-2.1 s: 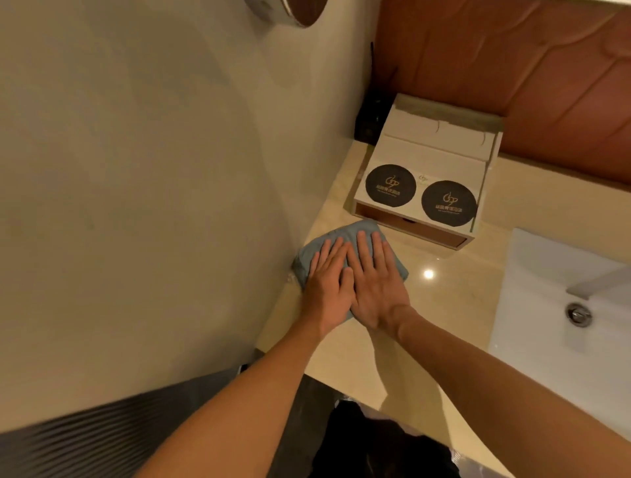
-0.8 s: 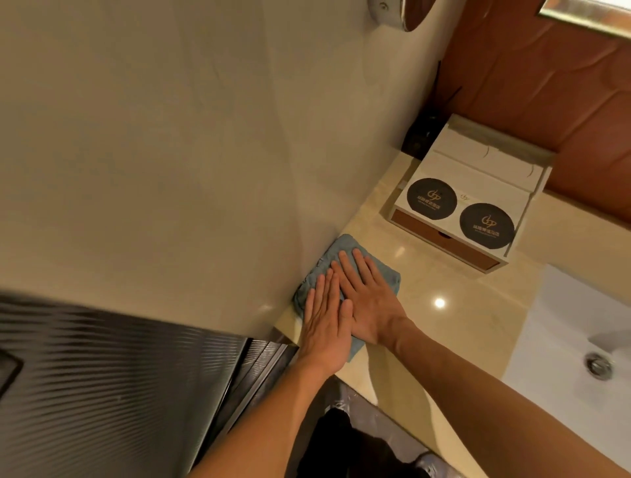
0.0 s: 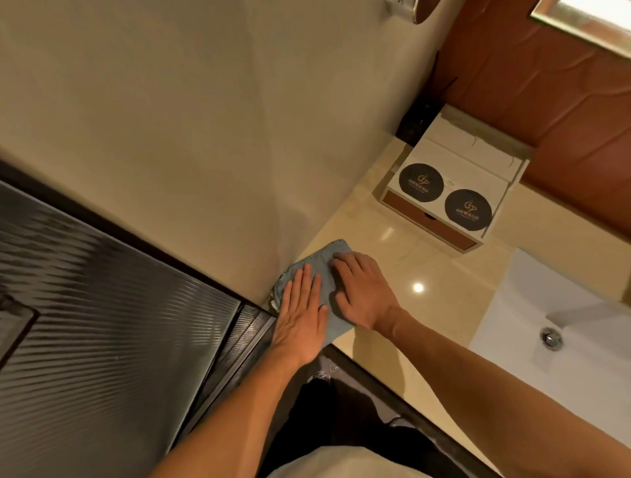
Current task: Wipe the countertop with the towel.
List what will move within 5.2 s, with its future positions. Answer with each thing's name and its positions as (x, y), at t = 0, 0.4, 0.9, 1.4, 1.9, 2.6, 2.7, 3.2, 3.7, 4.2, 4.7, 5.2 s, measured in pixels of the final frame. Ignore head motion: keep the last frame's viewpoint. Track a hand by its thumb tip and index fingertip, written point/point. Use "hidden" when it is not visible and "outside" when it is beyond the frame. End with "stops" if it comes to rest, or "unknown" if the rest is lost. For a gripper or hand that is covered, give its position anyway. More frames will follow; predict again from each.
blue-gray towel: (319, 287) (317, 284) (320, 298) (341, 321) (398, 354) (503, 423) (506, 426) (543, 455) outside outside outside outside
left hand: (322, 302)/(313, 270) (324, 305)/(303, 275) (327, 317)/(303, 286) (346, 339)/(333, 303) (399, 377)/(390, 334) (501, 448)/(505, 402) (504, 450)/(508, 404) (541, 476)/(550, 431) outside outside outside outside
right hand: (335, 290)/(333, 262) (316, 284)/(317, 250) (324, 300)/(316, 268) (355, 332)/(357, 297) (411, 380)/(419, 342) (514, 460)/(524, 422) (518, 463)/(529, 425) outside/(576, 460) outside outside outside outside

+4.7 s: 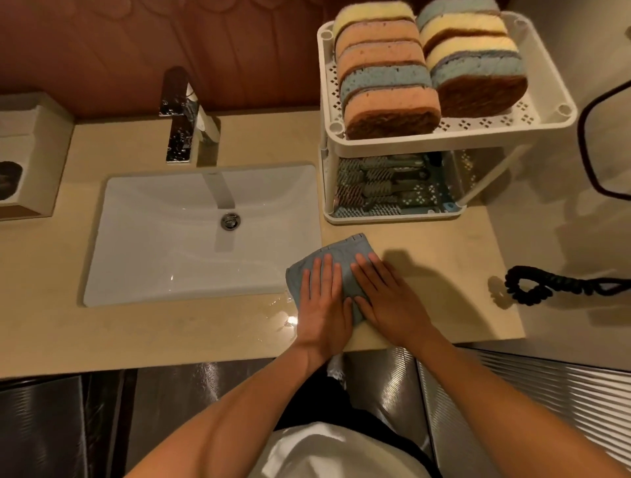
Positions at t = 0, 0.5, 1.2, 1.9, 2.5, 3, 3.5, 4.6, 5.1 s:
blue-gray towel: (337, 277) (363, 256) (415, 247) (455, 262) (452, 305) (423, 311) (352, 308) (163, 318) (92, 320)
left hand: (346, 298)/(335, 265) (369, 275)/(363, 241) (420, 269)/(419, 232) (464, 283)/(463, 244) (453, 331)/(469, 293) (416, 331)/(429, 300) (342, 330)/(356, 299) (146, 336)/(160, 306) (71, 341)/(82, 316)
right hand: (359, 296)/(360, 265) (380, 281)/(388, 254) (435, 272)/(442, 249) (472, 291)/(489, 260) (461, 339)/(481, 309) (432, 337)/(444, 308) (358, 331)/(370, 305) (173, 336)/(185, 322) (97, 339)/(107, 331)

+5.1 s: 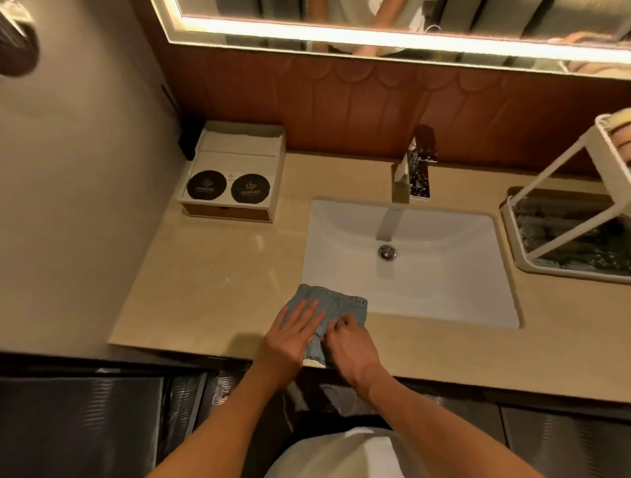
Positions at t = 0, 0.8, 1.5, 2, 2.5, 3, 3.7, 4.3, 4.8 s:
blue-gray towel: (326, 318) (319, 322) (329, 274) (306, 277) (270, 269) (256, 248) (292, 232) (304, 185) (307, 173)
left hand: (306, 335)/(320, 313) (300, 301)/(302, 306) (314, 249)/(324, 261) (291, 261)/(280, 273) (249, 240)/(249, 257) (267, 258)/(269, 249) (306, 244)/(301, 223) (314, 192)/(303, 173) (315, 167)/(308, 162)
right hand: (335, 336)/(333, 331) (323, 302)/(328, 311) (336, 242)/(339, 257) (317, 242)/(321, 255) (277, 236)/(285, 250) (268, 267)/(270, 245) (305, 245)/(304, 229) (316, 193)/(310, 173) (318, 167)/(317, 154)

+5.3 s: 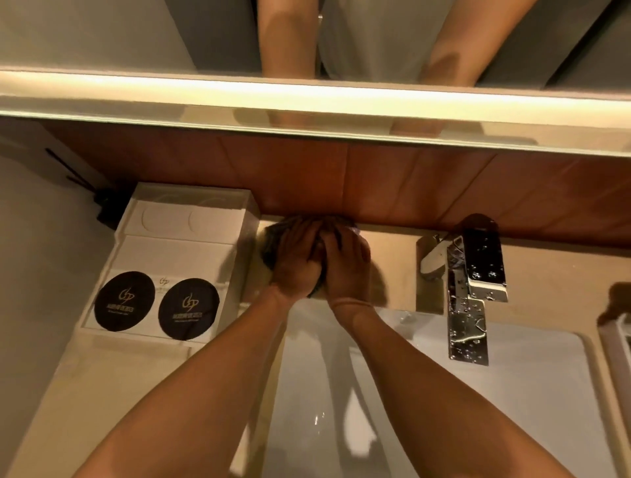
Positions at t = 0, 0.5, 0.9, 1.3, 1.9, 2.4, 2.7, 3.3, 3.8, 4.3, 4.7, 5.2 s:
blue-gray towel: (311, 248) (365, 257) (379, 294) (474, 314) (492, 281) (531, 274) (543, 278) (565, 283) (550, 314) (536, 421) outside outside
left hand: (320, 243)/(322, 225) (385, 261)/(384, 243) (399, 302)/(404, 280) (483, 332)/(475, 299) (512, 279)/(491, 259) (565, 266)/(549, 259) (578, 270)/(567, 251) (595, 284)/(586, 259) (560, 315)/(569, 298) (530, 400)/(532, 384) (527, 440)/(543, 441) (453, 440)/(485, 466)
right hand: (322, 252)/(329, 233) (381, 276)/(385, 261) (395, 307)/(399, 292) (495, 332)/(493, 301) (521, 269)/(513, 252) (544, 343)/(545, 316) (549, 358)/(557, 326) (577, 360)/(571, 335) (577, 381)/(565, 363) (555, 424)/(542, 395) (550, 463)/(553, 456) outside

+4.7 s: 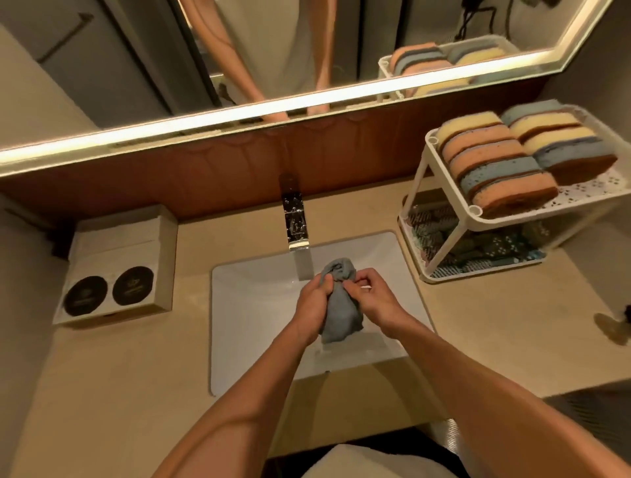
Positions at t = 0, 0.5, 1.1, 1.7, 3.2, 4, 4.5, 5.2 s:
blue-gray towel: (341, 304) (298, 304) (271, 302) (265, 304) (305, 263) (305, 284) (298, 282) (315, 277)
left hand: (330, 274)/(342, 274) (277, 275)/(290, 278) (260, 277)/(265, 287) (261, 325)/(253, 286) (328, 282)/(314, 251) (314, 312)/(308, 284) (306, 301)/(304, 286) (313, 293)/(309, 261)
right hand: (344, 281)/(351, 281) (312, 293)/(318, 289) (286, 313)/(285, 270) (271, 305)/(267, 303) (304, 242)/(288, 240) (316, 293)/(314, 264) (325, 284)/(310, 235) (326, 280)/(323, 261)

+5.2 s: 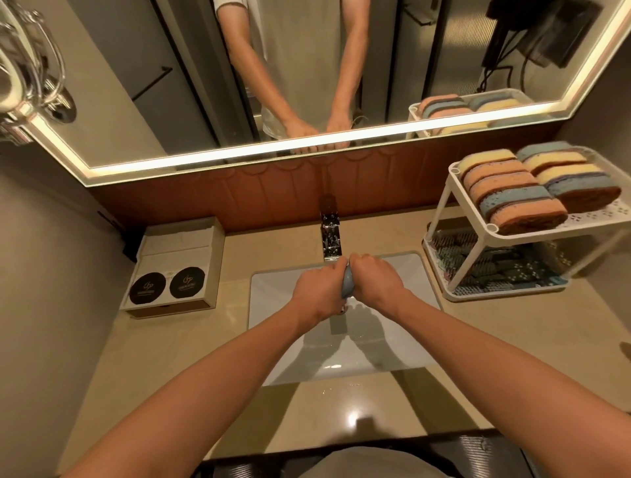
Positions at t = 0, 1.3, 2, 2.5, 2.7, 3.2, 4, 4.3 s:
blue-gray towel: (347, 281) (360, 282) (351, 276) (356, 281) (355, 281) (346, 275) (322, 272) (327, 272)
left hand: (345, 295)/(343, 266) (364, 304)/(359, 283) (338, 285)/(340, 271) (340, 283)/(345, 271) (342, 282)/(346, 271) (352, 290)/(339, 273) (318, 275)/(323, 265) (314, 259)/(327, 257)
right hand: (356, 285)/(355, 268) (371, 285)/(367, 270) (365, 275)/(359, 266) (365, 287)/(366, 293) (368, 293)/(369, 298) (354, 293)/(342, 253) (333, 245)/(342, 225) (340, 230)/(333, 246)

